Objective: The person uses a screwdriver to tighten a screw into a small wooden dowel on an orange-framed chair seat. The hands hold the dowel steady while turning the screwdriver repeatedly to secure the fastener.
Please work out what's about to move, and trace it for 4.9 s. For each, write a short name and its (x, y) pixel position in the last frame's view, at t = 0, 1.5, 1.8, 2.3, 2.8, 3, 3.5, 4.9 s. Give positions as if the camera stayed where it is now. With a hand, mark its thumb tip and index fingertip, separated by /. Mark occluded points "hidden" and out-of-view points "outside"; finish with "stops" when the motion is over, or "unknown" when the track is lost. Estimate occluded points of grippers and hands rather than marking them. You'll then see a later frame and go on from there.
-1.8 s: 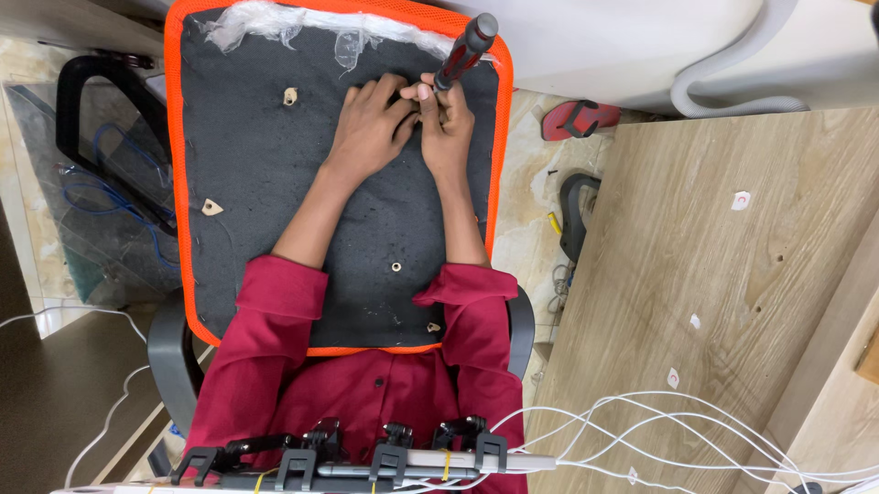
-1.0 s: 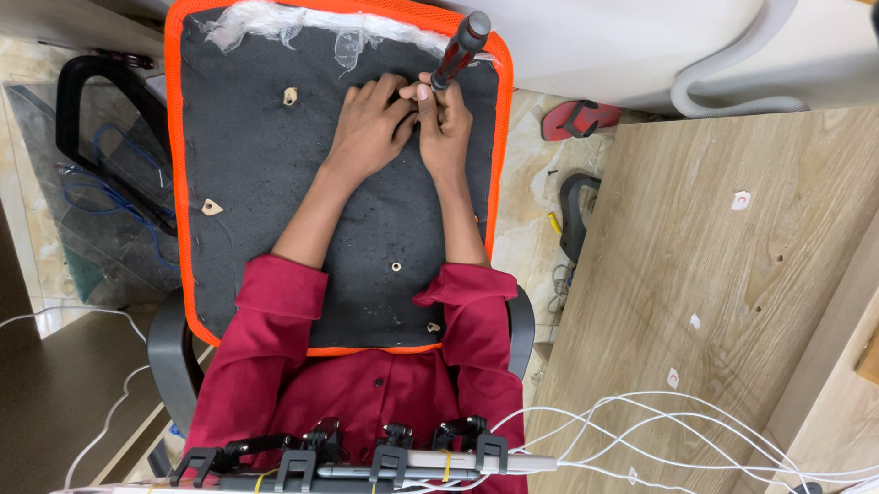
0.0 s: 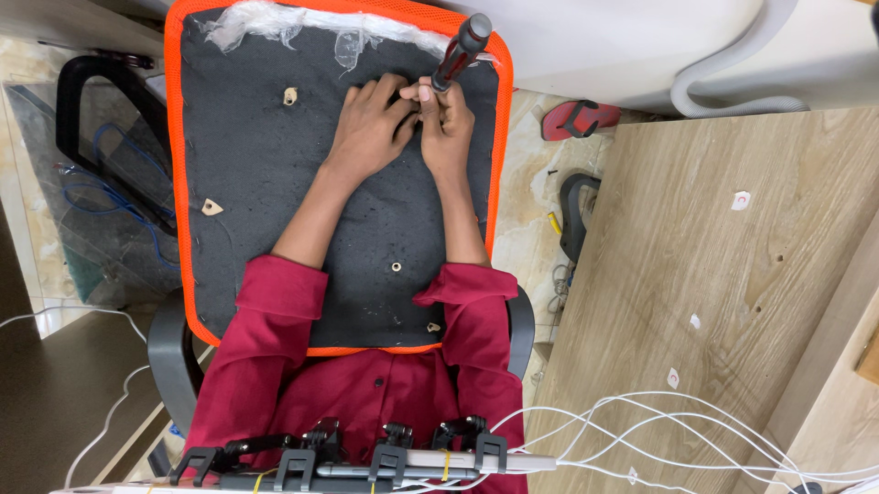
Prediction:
red and black screwdriver: (455, 59) (441, 50) (433, 47) (427, 54) (428, 51) (430, 50) (427, 44) (415, 39)

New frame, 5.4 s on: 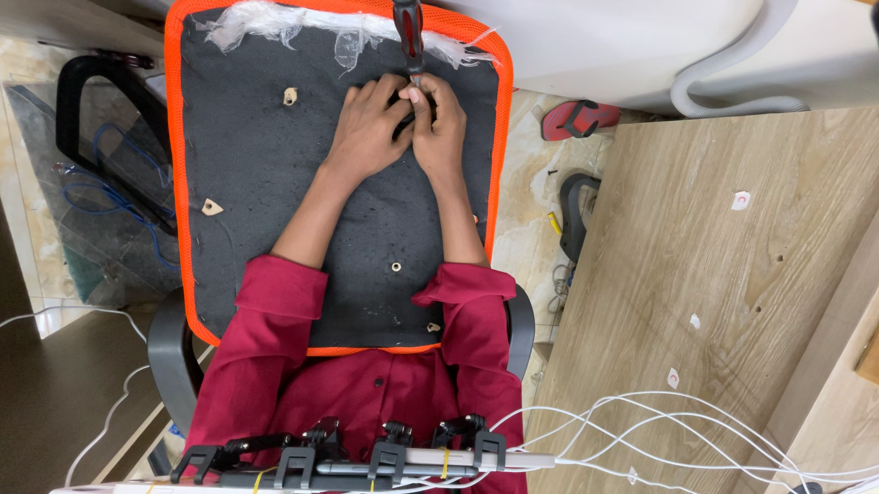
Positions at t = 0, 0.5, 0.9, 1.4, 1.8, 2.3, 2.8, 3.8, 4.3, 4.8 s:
red and black screwdriver: (411, 40) (423, 48) (446, 60) (470, 59) (449, 77) (458, 78) (471, 71) (448, 57) (430, 53) (446, 80)
right hand: (412, 89)/(412, 81) (417, 92)/(420, 83) (426, 92)/(422, 85) (430, 89)/(431, 82) (417, 96)/(420, 91) (425, 97)/(424, 90) (431, 96)/(429, 87) (418, 91)/(419, 88) (428, 96)/(422, 85) (426, 96)/(423, 91)

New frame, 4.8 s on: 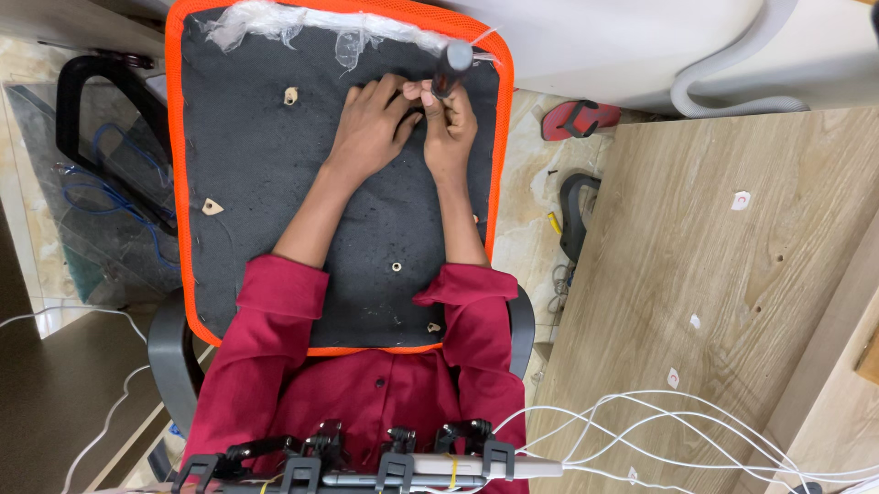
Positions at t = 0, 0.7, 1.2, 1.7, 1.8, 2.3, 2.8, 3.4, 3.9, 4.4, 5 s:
red and black screwdriver: (446, 77) (438, 93) (443, 100) (463, 87) (458, 89) (462, 87) (455, 97) (455, 97) (451, 99) (445, 103) (446, 87)
right hand: (426, 93)/(423, 88) (412, 94)/(410, 88) (411, 102)/(409, 100) (417, 97)/(417, 100) (412, 98)/(414, 101) (415, 96)/(415, 96) (412, 101)/(414, 100) (411, 101)/(415, 98) (408, 101)/(415, 97) (408, 102)/(411, 94) (408, 99)/(419, 87)

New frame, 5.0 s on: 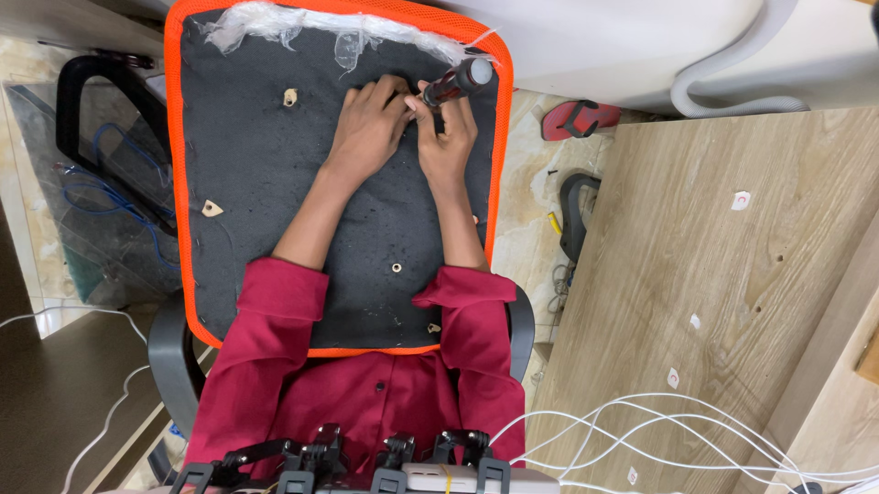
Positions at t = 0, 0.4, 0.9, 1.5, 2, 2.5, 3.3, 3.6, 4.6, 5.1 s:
red and black screwdriver: (448, 86) (442, 89) (445, 84) (425, 84) (407, 108) (392, 125) (383, 133) stops
right hand: (409, 99)/(421, 87) (406, 98)/(418, 89) (412, 98)/(413, 91) (401, 99)/(416, 99) (397, 109)/(409, 103) (393, 113)/(406, 111) (384, 114)/(399, 113) (386, 115)/(393, 109) stops

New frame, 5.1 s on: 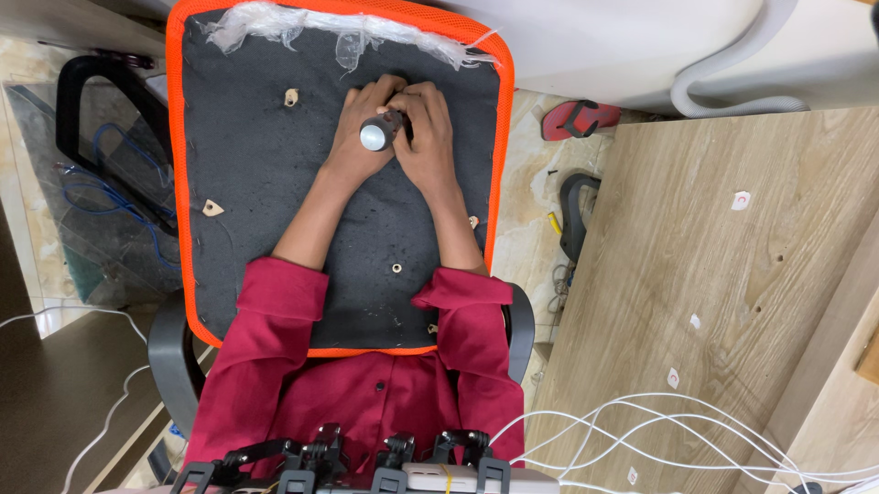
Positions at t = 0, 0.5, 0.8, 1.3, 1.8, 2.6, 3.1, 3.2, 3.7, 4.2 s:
red and black screwdriver: (382, 129) (381, 130) (380, 131) (379, 129) (380, 129) (429, 77) (431, 76) (429, 81) (439, 59) (455, 78)
right hand: (391, 115)/(391, 105) (390, 117)/(393, 105) (391, 118)/(391, 105) (386, 115)/(392, 106) (389, 117)/(392, 107) (403, 101)/(407, 85) (405, 101)/(407, 86) (406, 101)/(408, 88) (408, 92)/(410, 83) (412, 100)/(414, 80)

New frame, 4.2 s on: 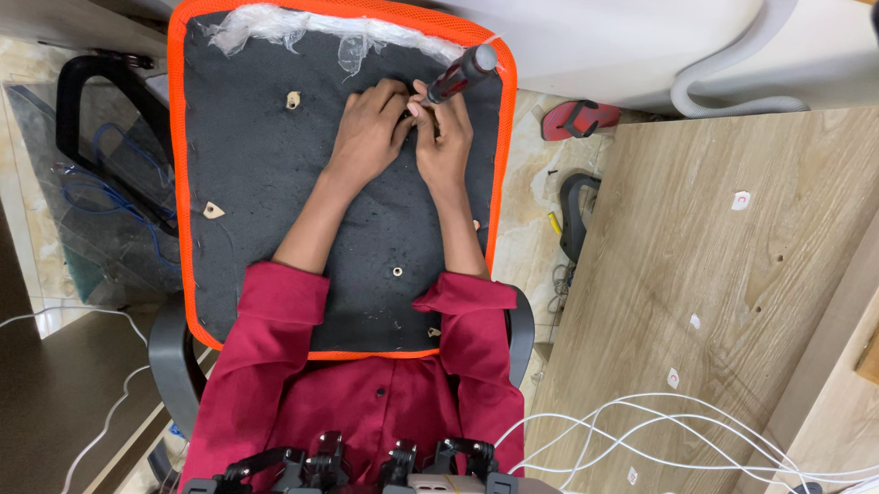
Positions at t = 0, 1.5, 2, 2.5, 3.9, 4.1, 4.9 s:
red and black screwdriver: (455, 80) (367, 62) (396, 68) (441, 63) (437, 106) (441, 95) (423, 95)
orange-framed chair seat: (341, 180) (314, 175) (334, 176) (347, 176) (341, 184) stops
left hand: (410, 119)/(407, 102) (371, 107)/(370, 87) (394, 117)/(393, 99) (412, 120)/(411, 97) (406, 124)/(406, 105) stops
right hand: (412, 101)/(414, 82) (367, 90)/(372, 79) (396, 101)/(396, 88) (417, 104)/(417, 89) (406, 113)/(409, 100) (410, 113)/(408, 95) (404, 110)/(404, 89)

